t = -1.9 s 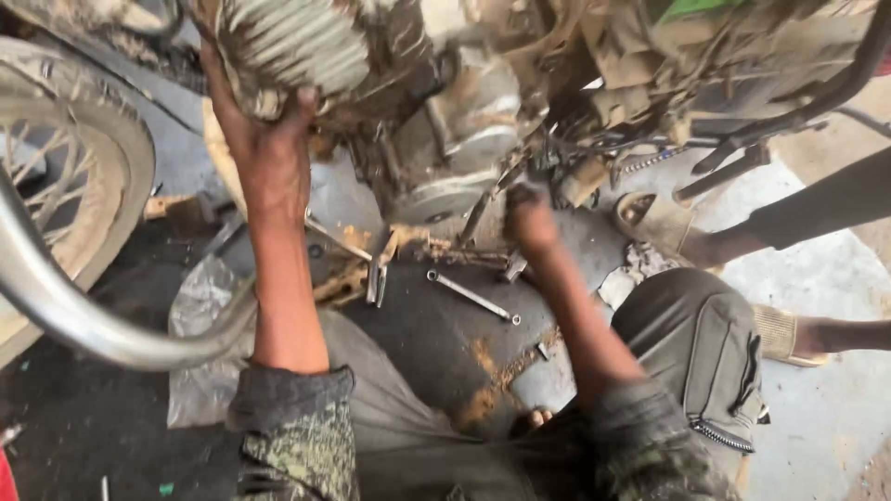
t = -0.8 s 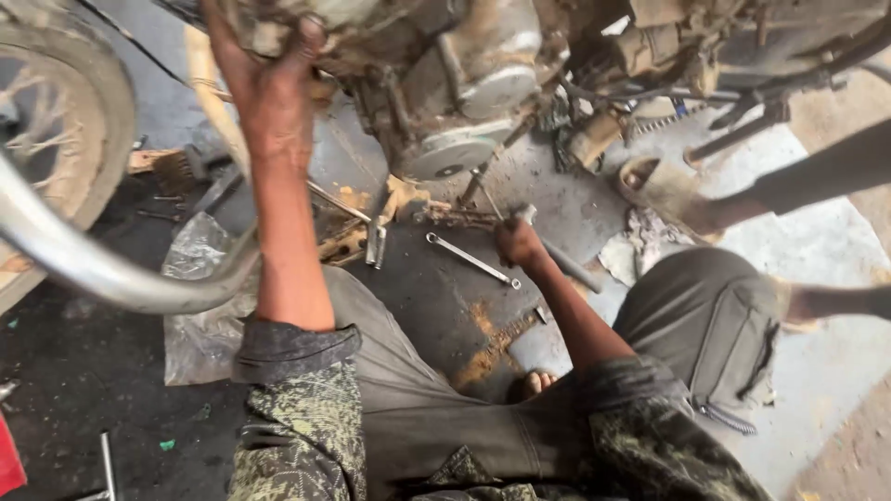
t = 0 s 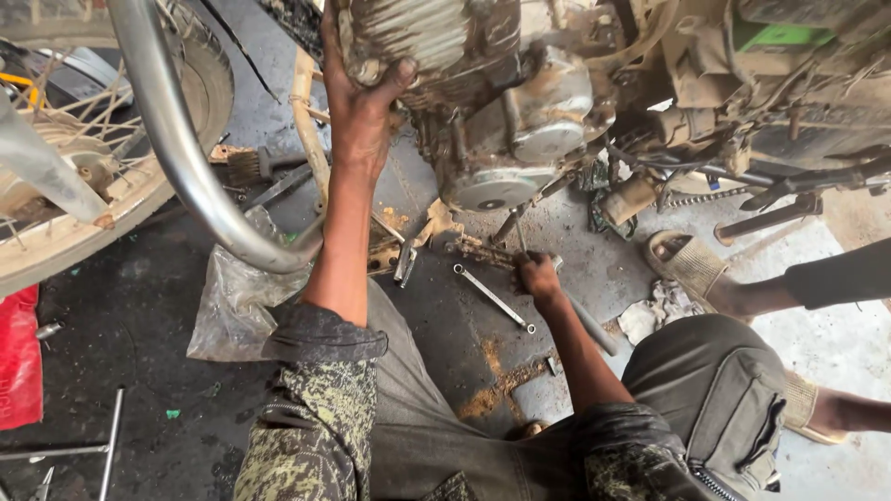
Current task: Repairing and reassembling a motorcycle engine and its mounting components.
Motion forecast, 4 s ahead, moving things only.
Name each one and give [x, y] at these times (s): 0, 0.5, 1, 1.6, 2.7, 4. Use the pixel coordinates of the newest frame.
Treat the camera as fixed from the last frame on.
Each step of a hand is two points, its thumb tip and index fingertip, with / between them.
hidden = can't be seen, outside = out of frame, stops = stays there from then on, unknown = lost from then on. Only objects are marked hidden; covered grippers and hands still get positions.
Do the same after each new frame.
long thin steel mounting bolt: [522, 238] [506, 248] [522, 244] [523, 222] [589, 230] [649, 239]
muddy footrest bracket with metal peg and side stand: [425, 232] [425, 232] [425, 232] [439, 230] [487, 211] [543, 205]
left hand: [415, 69]/outside [413, 77]/[348, 21] unknown
right hand: [517, 253]/[513, 263] [508, 261]/[506, 275] [522, 255]/[515, 266] [526, 236]/[516, 248] [577, 236]/[561, 235] [631, 251]/[622, 245]

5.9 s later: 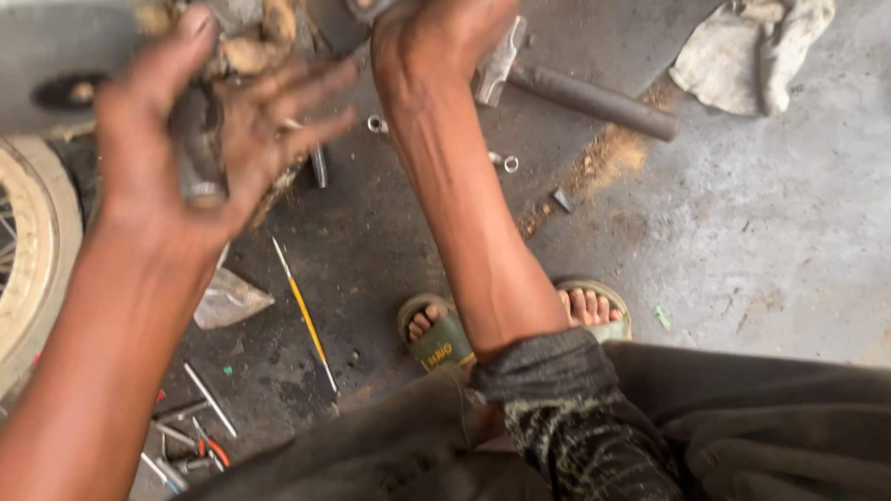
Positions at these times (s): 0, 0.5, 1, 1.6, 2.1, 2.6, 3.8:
muddy footrest bracket with metal peg and side stand: [248, 58] [282, 82] [272, 92] [288, 119] [274, 105] [325, 144] [305, 127]
left hand: [193, 15]/[288, 43] [289, 109]/[301, 51] [249, 97]/[316, 44] [238, 147]/[271, 118] [224, 132]/[282, 52] [310, 155]/[329, 109] [267, 150]/[305, 69]

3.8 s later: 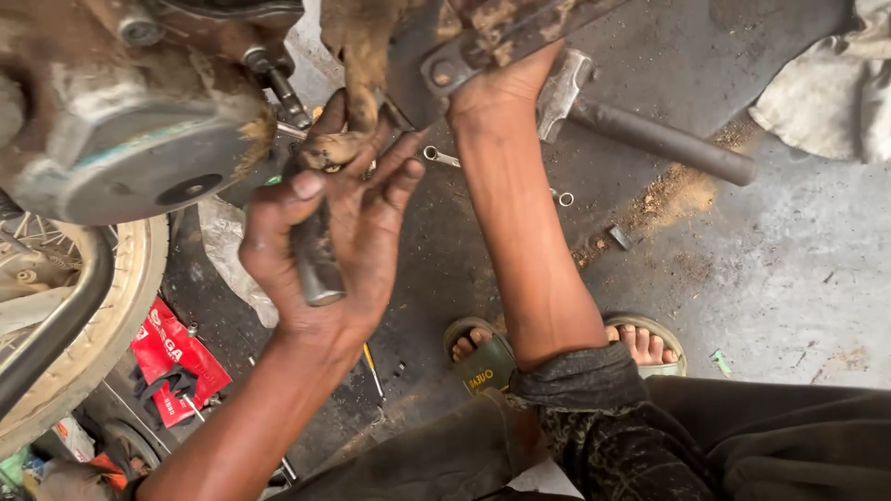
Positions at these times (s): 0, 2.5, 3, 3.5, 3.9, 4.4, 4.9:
long thin steel mounting bolt: hidden hidden hidden hidden hidden [321, 32] [344, 27]
muddy footrest bracket with metal peg and side stand: [334, 149] [340, 207] [310, 235] [321, 216] [250, 186] [287, 161] [293, 156]
left hand: [300, 186]/[333, 105] [316, 163]/[358, 159] [281, 188]/[325, 157] [319, 174]/[315, 174] [269, 214]/[274, 158] [309, 215]/[324, 144] [311, 222]/[296, 79]

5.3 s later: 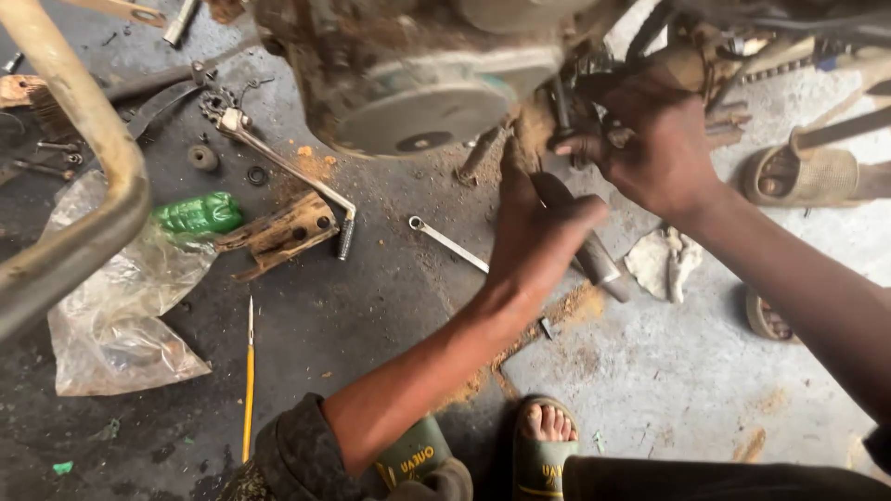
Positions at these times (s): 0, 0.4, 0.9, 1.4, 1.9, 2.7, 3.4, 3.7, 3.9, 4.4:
short sledge hammer with dark handle: [587, 270] [587, 270] [587, 270] [587, 270] [587, 270] [672, 283] [679, 226] [669, 176] [621, 168] [659, 138]
muddy footrest bracket with metal peg and side stand: [540, 170] [533, 175] [537, 178] [543, 175] [542, 169] [558, 148] [529, 184] [515, 177] [517, 179] [531, 178]
left hand: [594, 215]/[541, 129] [581, 218]/[519, 134] [588, 216]/[513, 137] [592, 214]/[518, 123] [594, 209]/[516, 126] [607, 189]/[528, 114] [563, 217]/[504, 172] [553, 201]/[503, 159] [549, 201]/[538, 188] [550, 201]/[509, 142]
right hand: [561, 146]/[581, 112] [554, 154]/[569, 135] [567, 144]/[578, 110] [559, 144]/[593, 92] [563, 138]/[599, 73] [587, 264]/[606, 237] [678, 154]/[696, 168] [661, 193]/[692, 189] [669, 157]/[681, 162] [661, 161]/[661, 136]

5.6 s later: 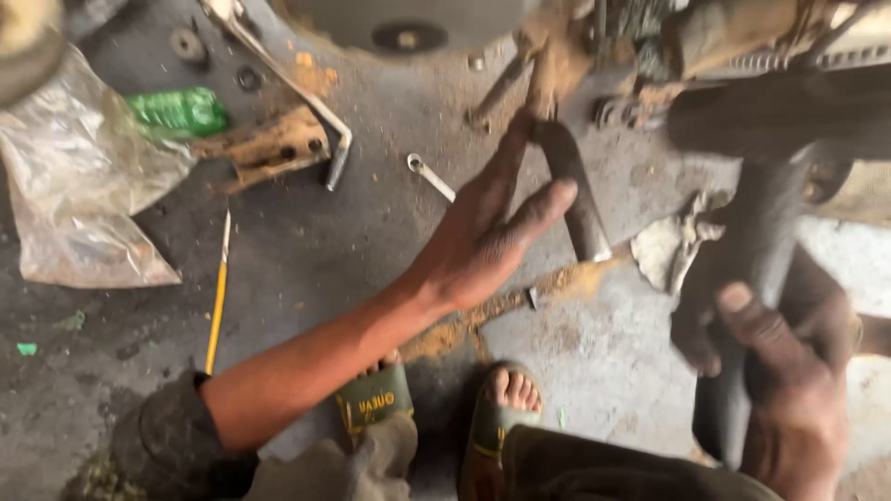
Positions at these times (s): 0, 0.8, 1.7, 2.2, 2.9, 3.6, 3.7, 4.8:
short sledge hammer with dark handle: [763, 209] [666, 139] [661, 157] [694, 120] [675, 136] [734, 257] [685, 257] hidden
muddy footrest bracket with metal peg and side stand: [548, 125] [539, 100] [563, 120] [590, 113] stops
left hand: [559, 185]/[521, 102] [578, 169]/[514, 73] [602, 199]/[538, 93] [507, 145]/[472, 102] [474, 115]/[465, 71] [458, 246]/[444, 209] [439, 266]/[433, 241] outside
right hand: [730, 267]/[717, 198] [648, 190]/[635, 146] [663, 237]/[642, 200] [668, 171]/[662, 129] [631, 180]/[618, 153] [726, 302]/[759, 249] [651, 339]/[698, 294] unknown

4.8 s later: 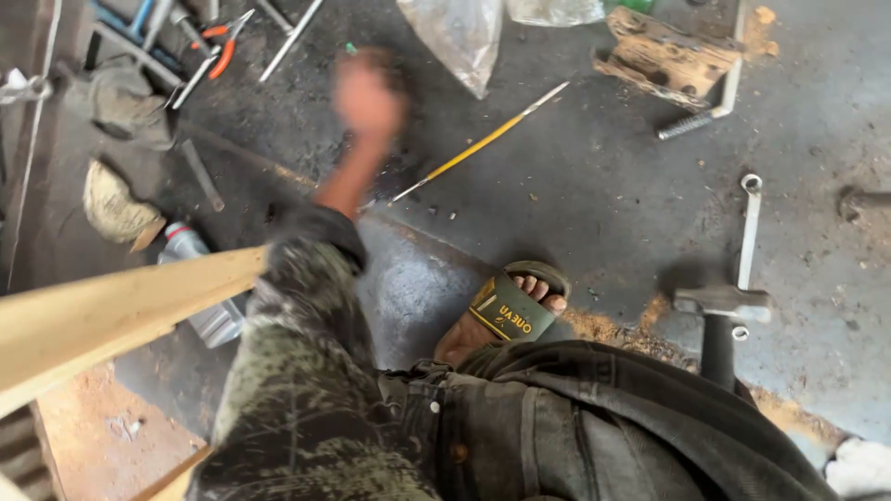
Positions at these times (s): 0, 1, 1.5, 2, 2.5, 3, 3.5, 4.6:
short sledge hammer with dark handle: hidden [769, 430] [800, 419] [858, 467] outside outside outside outside
steel T-handle socket wrench: [284, 28] [495, 162] [520, 133] outside outside outside outside outside
left hand: [393, 89]/[384, 72] [463, 165]/[460, 146] [466, 188]/[453, 186] [742, 296]/[764, 276] outside outside outside outside

